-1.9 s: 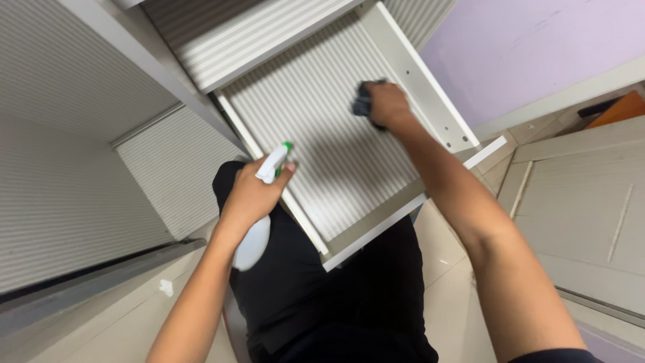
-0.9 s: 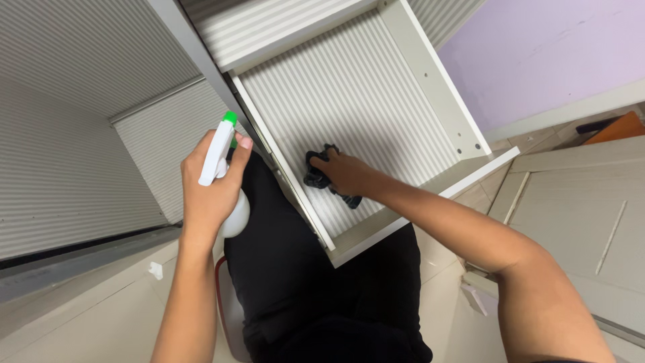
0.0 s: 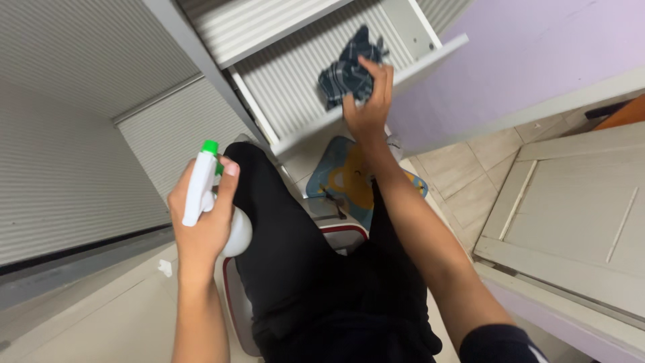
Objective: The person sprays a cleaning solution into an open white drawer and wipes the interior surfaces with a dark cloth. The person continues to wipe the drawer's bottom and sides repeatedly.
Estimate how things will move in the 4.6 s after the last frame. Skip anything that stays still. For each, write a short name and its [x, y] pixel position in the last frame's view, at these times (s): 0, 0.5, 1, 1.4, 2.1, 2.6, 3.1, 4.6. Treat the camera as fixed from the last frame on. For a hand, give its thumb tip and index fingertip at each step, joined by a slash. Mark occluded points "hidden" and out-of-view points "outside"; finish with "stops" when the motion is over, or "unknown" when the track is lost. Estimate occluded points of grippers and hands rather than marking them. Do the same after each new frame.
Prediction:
white spray bottle with green nozzle: [217, 202] [249, 194] [236, 200] [233, 202] [246, 199] [269, 190] [281, 189] [316, 170]
dark plaid cloth: [349, 73] [340, 70] [321, 61] [312, 93] [340, 146] [369, 188] [369, 186] [363, 149]
white drawer with striped lining: [328, 73] [320, 68] [304, 58] stops
white drawer with striped lining: hidden hidden [309, 96] [334, 86] [333, 108] [345, 125] stops
left hand: [235, 165]/[229, 166] [274, 159]/[267, 163] [257, 165]/[250, 165] [252, 169]/[245, 169] [269, 168]/[262, 170] [299, 161]/[287, 161] [312, 155]/[302, 154] [331, 140]/[329, 146]
right hand: [354, 91]/[361, 58] [334, 79]/[354, 53] [312, 72]/[327, 37] [318, 104]/[317, 76] [351, 156]/[343, 133] [381, 199]/[376, 175] [377, 197]/[376, 174] [368, 161]/[376, 141]

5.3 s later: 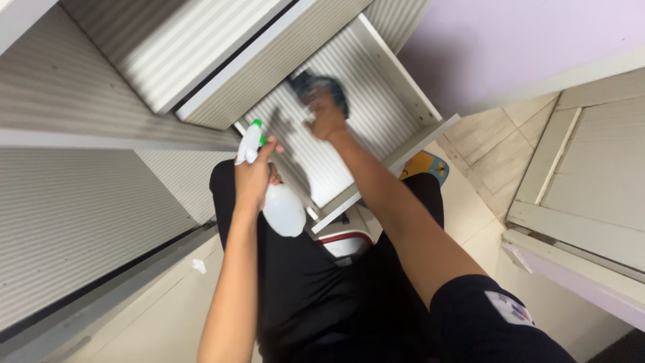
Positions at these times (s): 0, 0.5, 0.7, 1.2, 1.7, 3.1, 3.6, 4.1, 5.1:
white spray bottle with green nozzle: [272, 184] [268, 171] [268, 171] [268, 180] [280, 210] [268, 213] [273, 217] [308, 219] [304, 216]
dark plaid cloth: [321, 92] [356, 52] [284, 108] [367, 89] [360, 132] [357, 141] [375, 126] [488, 126] [335, 194]
left hand: [272, 141]/[271, 140] [264, 131]/[266, 134] [264, 130]/[265, 134] [265, 139]/[266, 142] [303, 162]/[302, 171] [275, 160]/[278, 178] [281, 165]/[282, 183] [351, 181]/[336, 196] [334, 175]/[321, 181]
right hand: [304, 123]/[312, 104] [340, 72]/[352, 57] [282, 135]/[278, 123] [353, 108]/[357, 109] [364, 151]/[368, 129] [349, 152]/[350, 139] [373, 150]/[384, 120] [475, 138]/[494, 124] [342, 220]/[341, 194]

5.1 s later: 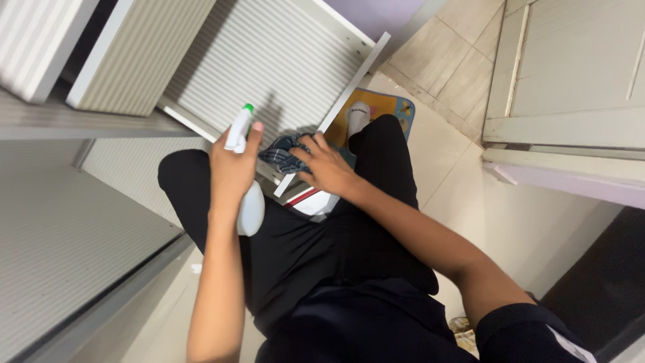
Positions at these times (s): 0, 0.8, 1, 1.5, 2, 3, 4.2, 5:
dark plaid cloth: [286, 153] [302, 155] [370, 58] [297, 166] [369, 65] [332, 114] [312, 144] [292, 167]
left hand: [260, 123]/[255, 136] [248, 129]/[246, 146] [248, 132]/[247, 150] [244, 128]/[245, 147] [253, 133]/[246, 131] [243, 133]/[245, 150] stops
right hand: [301, 177]/[292, 151] [321, 153]/[306, 148] [388, 63]/[373, 50] [301, 177]/[288, 170] [376, 68]/[370, 56] [338, 116]/[330, 113] [334, 161]/[319, 141] [309, 171]/[295, 161]

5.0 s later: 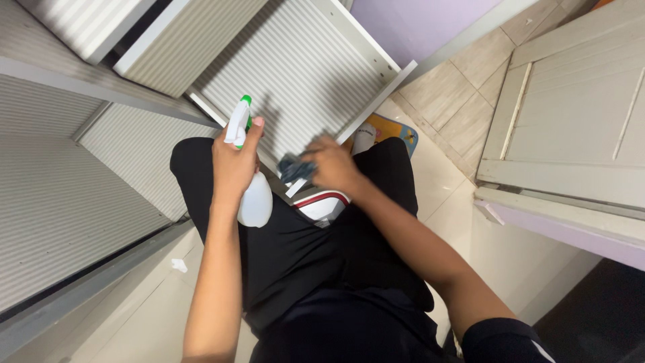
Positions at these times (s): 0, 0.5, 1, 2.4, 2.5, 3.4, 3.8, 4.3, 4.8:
dark plaid cloth: [297, 167] [344, 122] [342, 120] [331, 133] [300, 162] [328, 139] [345, 121] [357, 100] [362, 99]
left hand: [260, 119]/[259, 136] [260, 118]/[257, 131] [258, 116]/[255, 135] [264, 116]/[261, 129] [264, 114]/[260, 130] [269, 116]/[265, 130] [265, 114]/[265, 133] [268, 115]/[265, 120] [268, 113]/[267, 130]
right hand: [313, 173]/[301, 162] [342, 120]/[341, 114] [356, 120]/[345, 112] [335, 132]/[333, 125] [302, 168]/[293, 163] [332, 153]/[328, 138] [354, 124]/[350, 115] [359, 103]/[361, 95] [370, 100]/[368, 93]

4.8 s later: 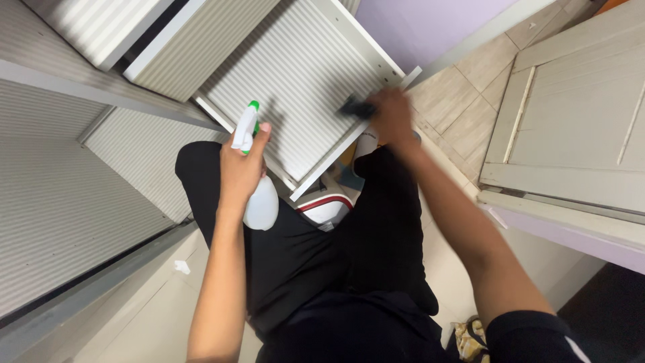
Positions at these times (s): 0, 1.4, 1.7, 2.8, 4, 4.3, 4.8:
white spray bottle with green nozzle: [256, 167] [259, 172] [260, 172] [256, 171] [261, 171] [262, 171] [274, 170]
dark plaid cloth: [361, 108] [343, 128] [311, 163] [384, 85] [332, 146] [331, 145] [359, 117]
left hand: [267, 125]/[266, 142] [272, 127]/[270, 136] [275, 128]/[271, 133] [266, 127]/[265, 144] [277, 127]/[275, 132] [279, 127]/[275, 132] [293, 124]/[287, 138]
right hand: [369, 109]/[366, 101] [354, 130]/[350, 119] [323, 174]/[315, 154] [396, 89]/[391, 79] [331, 145]/[329, 136] [347, 148]/[337, 132] [368, 118]/[363, 111]

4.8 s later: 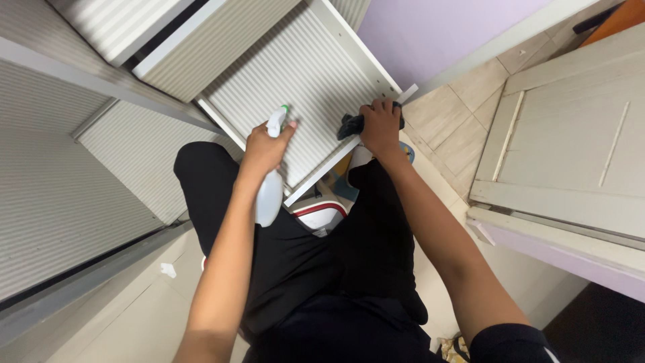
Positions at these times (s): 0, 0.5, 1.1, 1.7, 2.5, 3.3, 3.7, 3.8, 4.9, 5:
white spray bottle with green nozzle: [271, 169] [262, 170] [229, 165] [195, 143] [208, 143] [202, 137] [204, 138] [205, 138] [203, 149] [203, 151]
dark plaid cloth: [359, 122] [357, 122] [299, 140] [257, 136] [266, 145] [256, 88] [254, 80] [232, 98] [337, 67] [344, 78]
left hand: [293, 125]/[286, 138] [281, 126]/[271, 144] [232, 117]/[233, 124] [197, 104]/[195, 109] [215, 108]/[214, 112] [208, 105]/[207, 107] [215, 105]/[212, 108] [213, 106]/[211, 108] [210, 115]/[208, 115] [208, 118]/[206, 119]
right hand: [368, 124]/[363, 116] [365, 126]/[363, 115] [308, 141]/[305, 131] [269, 153]/[252, 148] [291, 165]/[277, 149] [279, 96]/[260, 82] [260, 98]/[248, 83] [247, 113]/[227, 100] [331, 96]/[335, 78] [334, 102]/[339, 94]

